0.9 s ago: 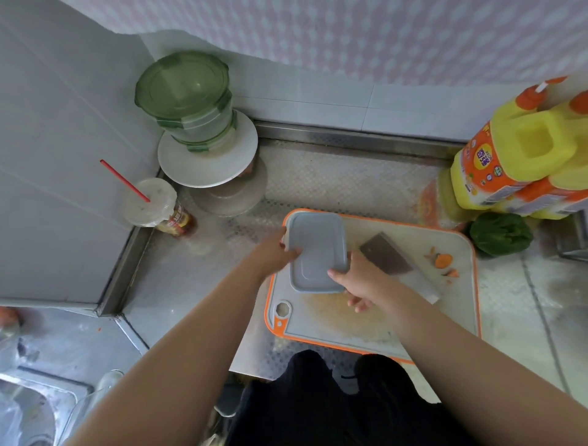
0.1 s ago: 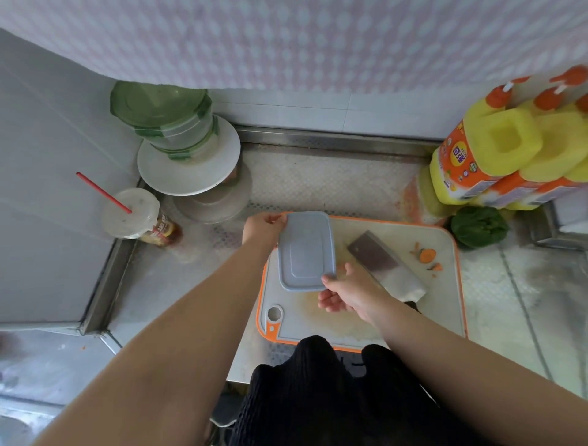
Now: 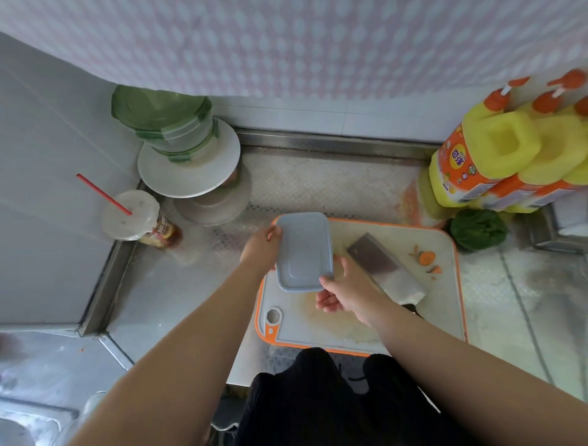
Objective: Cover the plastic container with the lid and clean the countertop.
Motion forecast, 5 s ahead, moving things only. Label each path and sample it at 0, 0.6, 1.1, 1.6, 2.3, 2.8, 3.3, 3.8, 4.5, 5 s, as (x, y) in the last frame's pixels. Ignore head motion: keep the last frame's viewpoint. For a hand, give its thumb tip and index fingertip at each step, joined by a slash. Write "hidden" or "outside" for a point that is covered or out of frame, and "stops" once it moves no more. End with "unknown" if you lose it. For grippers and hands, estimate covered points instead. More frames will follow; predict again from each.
plastic container with gray-blue lid: (303, 251) (294, 233) stops
cleaver with black handle: (390, 273) (390, 273) (388, 278) (478, 294) (444, 300) (424, 291) (391, 239) (400, 248) (404, 256) (369, 305)
carrot scraps: (427, 260) (427, 260) (427, 260) (427, 260) (415, 251) (407, 244) (373, 235) (338, 224) (284, 264) (167, 418)
left hand: (281, 229)/(279, 229) (273, 254)/(263, 246) (361, 232)/(366, 228) (390, 234)/(399, 232) (436, 246)/(429, 228) (416, 233)/(406, 223) (345, 202)/(363, 193) (322, 211)/(339, 212) (282, 244)/(286, 251) (150, 392)/(159, 409)
right hand: (319, 278)/(330, 261) (321, 262)/(328, 260) (404, 315)/(409, 299) (493, 315)/(495, 337) (447, 313)/(442, 333) (419, 298)/(414, 311) (417, 291)/(421, 286) (406, 280)/(424, 287) (388, 272)/(392, 264) (202, 333)/(218, 348)

